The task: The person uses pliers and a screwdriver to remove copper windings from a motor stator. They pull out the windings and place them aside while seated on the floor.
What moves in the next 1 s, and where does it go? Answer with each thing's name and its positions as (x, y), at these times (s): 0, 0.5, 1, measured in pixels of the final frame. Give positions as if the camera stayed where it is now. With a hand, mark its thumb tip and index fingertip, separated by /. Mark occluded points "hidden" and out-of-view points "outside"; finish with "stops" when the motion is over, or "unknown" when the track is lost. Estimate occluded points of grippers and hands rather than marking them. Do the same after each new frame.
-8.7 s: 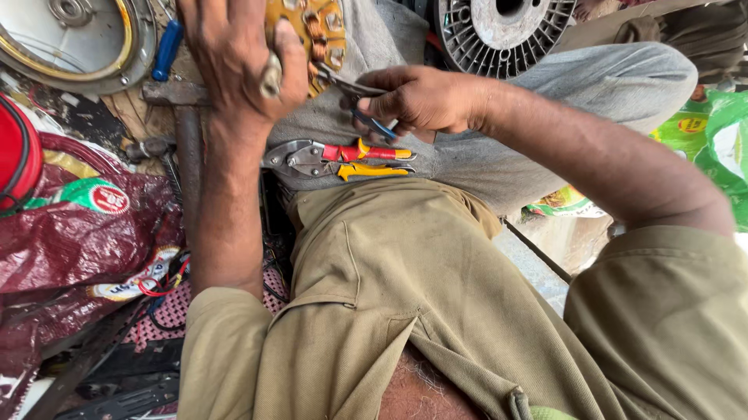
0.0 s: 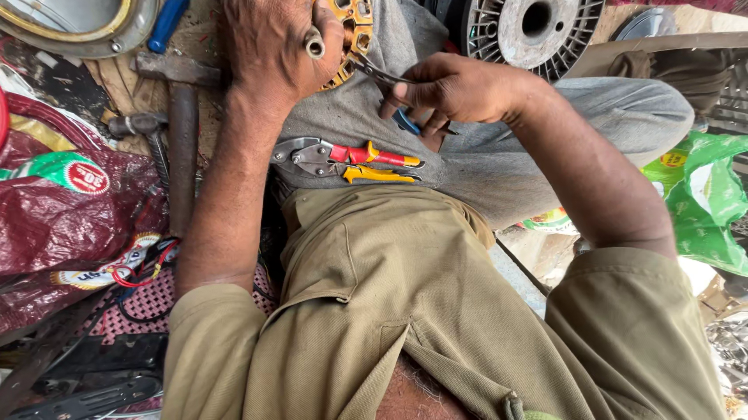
blue-handled pliers: (393, 91) (384, 86) (374, 78)
right hand: (391, 88)/(385, 113) (379, 80)/(375, 111) (351, 73)/(370, 77)

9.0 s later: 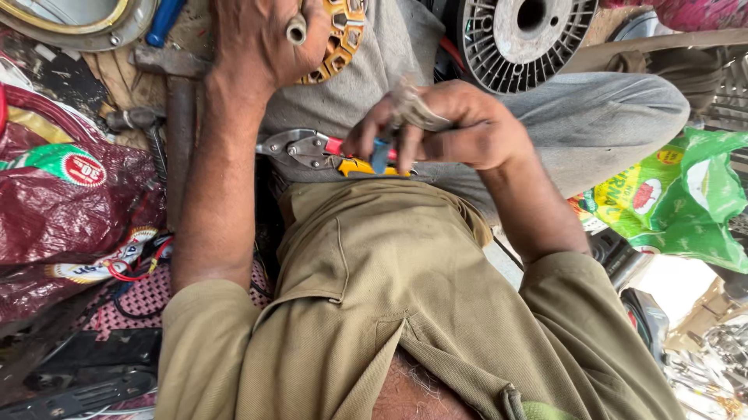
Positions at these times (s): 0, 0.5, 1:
blue-handled pliers: (395, 126) (381, 92) (367, 89)
left hand: (301, 1)/(293, 19) (306, 9)/outside (302, 13)/outside
right hand: (423, 160)/(406, 168) (393, 107)/(375, 118) (357, 70)/(359, 100)

